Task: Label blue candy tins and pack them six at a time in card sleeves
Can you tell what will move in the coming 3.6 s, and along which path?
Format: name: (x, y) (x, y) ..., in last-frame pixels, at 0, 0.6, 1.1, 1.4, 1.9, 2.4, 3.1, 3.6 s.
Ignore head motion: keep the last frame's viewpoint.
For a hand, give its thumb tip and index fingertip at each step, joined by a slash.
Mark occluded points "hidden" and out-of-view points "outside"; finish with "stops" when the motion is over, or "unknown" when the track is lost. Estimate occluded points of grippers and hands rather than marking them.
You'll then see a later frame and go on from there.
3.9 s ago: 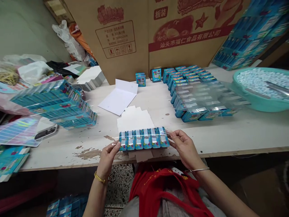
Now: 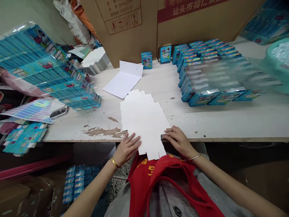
white and blue card sleeve: (145, 124) (150, 120) (151, 120) (152, 119) (149, 116) (149, 114) (148, 112) (141, 111)
left hand: (135, 149)/(142, 142) (149, 140)/(148, 142) (150, 141)/(150, 141) (155, 154)/(153, 143) (152, 134)/(153, 125) (151, 144)/(141, 127) (146, 138)/(153, 125) unknown
right hand: (166, 137)/(164, 138) (165, 140)/(158, 139) (166, 147)/(154, 142) (165, 145)/(154, 139) (162, 143)/(153, 136) (160, 141)/(152, 132) (156, 137)/(149, 132) (152, 133)/(150, 130)

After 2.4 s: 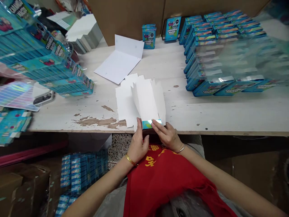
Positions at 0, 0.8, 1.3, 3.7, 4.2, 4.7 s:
white and blue card sleeve: (148, 104) (148, 99) (141, 97) (177, 73) (176, 70) (150, 84)
left hand: (149, 136)/(139, 118) (145, 130)/(154, 116) unknown
right hand: (159, 133)/(151, 124) (155, 129)/(148, 124) (151, 125)/(149, 121) (159, 120)/(157, 123) (163, 119)/(167, 123) unknown

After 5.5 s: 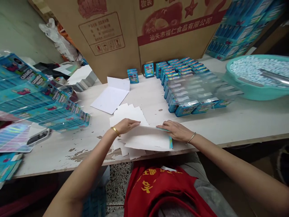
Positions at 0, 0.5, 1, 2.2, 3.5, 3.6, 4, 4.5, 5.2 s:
white and blue card sleeve: (147, 137) (148, 138) (149, 139) (149, 134) (148, 135) (149, 135) (147, 134) (149, 136) (154, 137)
left hand: (139, 125)/(140, 123) (138, 127)/(138, 128) (138, 128)/(140, 128) (146, 144)/(146, 136) (143, 144)/(145, 141) (143, 144)/(145, 143) (145, 144)/(145, 144) (136, 141)/(141, 133) (146, 152)/(148, 149)
right hand: (166, 132)/(156, 127) (160, 129)/(159, 129) (159, 126)/(157, 127) (161, 139)/(152, 134) (157, 142)/(162, 140) (157, 142)/(162, 141) (157, 145)/(163, 143) (155, 155)/(151, 145) (160, 163)/(164, 157)

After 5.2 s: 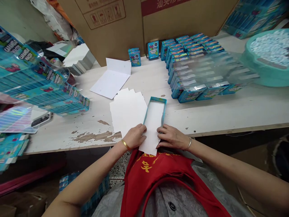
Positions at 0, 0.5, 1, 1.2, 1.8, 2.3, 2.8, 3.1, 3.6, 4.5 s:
white and blue card sleeve: (153, 122) (152, 120) (150, 126) (151, 123) (149, 115) (147, 114) (146, 112) (154, 117) stops
bunch of three blue candy tins: (189, 92) (189, 92) (189, 92) (189, 92) (189, 92) (189, 92) (189, 92) (189, 92) (186, 81) (184, 88)
stack of clear plastic bags: (211, 74) (211, 74) (211, 74) (211, 74) (211, 74) (211, 74) (211, 74) (211, 74) (211, 57) (207, 69)
left hand: (144, 135)/(146, 133) (141, 140)/(146, 136) (150, 143)/(149, 141) (151, 141)/(150, 139) (151, 132)/(150, 125) (150, 132)/(151, 135) (152, 129)/(153, 128) (171, 99)/(168, 83) (191, 91)/(181, 63) (188, 97)/(191, 71)
right hand: (157, 146)/(161, 140) (158, 137)/(159, 139) (163, 150)/(155, 143) (163, 146)/(155, 138) (158, 136)/(154, 132) (156, 133)/(154, 133) (157, 120)/(154, 107) (191, 96)/(198, 77) (223, 61)/(215, 53) (217, 76)/(218, 64)

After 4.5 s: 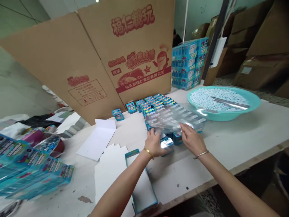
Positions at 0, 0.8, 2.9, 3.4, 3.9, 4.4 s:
white and blue card sleeve: (143, 186) (139, 193) hidden hidden hidden (136, 185)
bunch of three blue candy tins: (163, 141) (133, 167) hidden hidden (130, 154) (130, 154)
bunch of three blue candy tins: (118, 115) (118, 115) (131, 110) (133, 110) (117, 125) (108, 173)
left hand: (168, 152)/(162, 129) (134, 181)/(132, 151) (133, 110)/(131, 101) (134, 115)/(132, 101) (120, 138)/(111, 112) (113, 196)/(87, 153)
right hand: (182, 130)/(178, 121) (149, 183)/(145, 164) unknown

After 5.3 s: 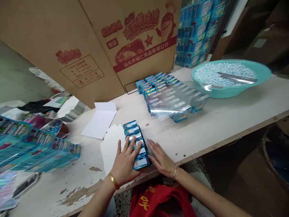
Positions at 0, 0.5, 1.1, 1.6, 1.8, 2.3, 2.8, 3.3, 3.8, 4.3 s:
white and blue card sleeve: (139, 151) (139, 151) (139, 151) (139, 151) (139, 151) (139, 153) (135, 155) outside outside outside
bunch of three blue candy tins: (132, 131) (132, 131) (132, 131) (132, 131) (132, 131) (134, 131) (134, 132) (83, 196) (120, 182) (125, 183)
bunch of three blue candy tins: (139, 154) (139, 156) (139, 156) (139, 156) (139, 156) (140, 155) (137, 162) outside outside outside
clear plastic bag: hidden (172, 101) (173, 106) (188, 144) (202, 156) (162, 139) (158, 140) (122, 151) (120, 152) (120, 153)
left hand: (143, 170)/(143, 142) (153, 168)/(149, 140) (170, 130)/(164, 122) (173, 139)/(174, 143) (185, 148)/(184, 145) unknown
right hand: (151, 155)/(147, 141) (172, 115)/(168, 116) (170, 121)/(172, 127) (193, 144)/(202, 153) (190, 148)/(194, 156) (152, 150)/(149, 152) (151, 154)/(154, 159) (124, 165)/(123, 166) (126, 160)/(124, 162) (122, 163)/(120, 161)

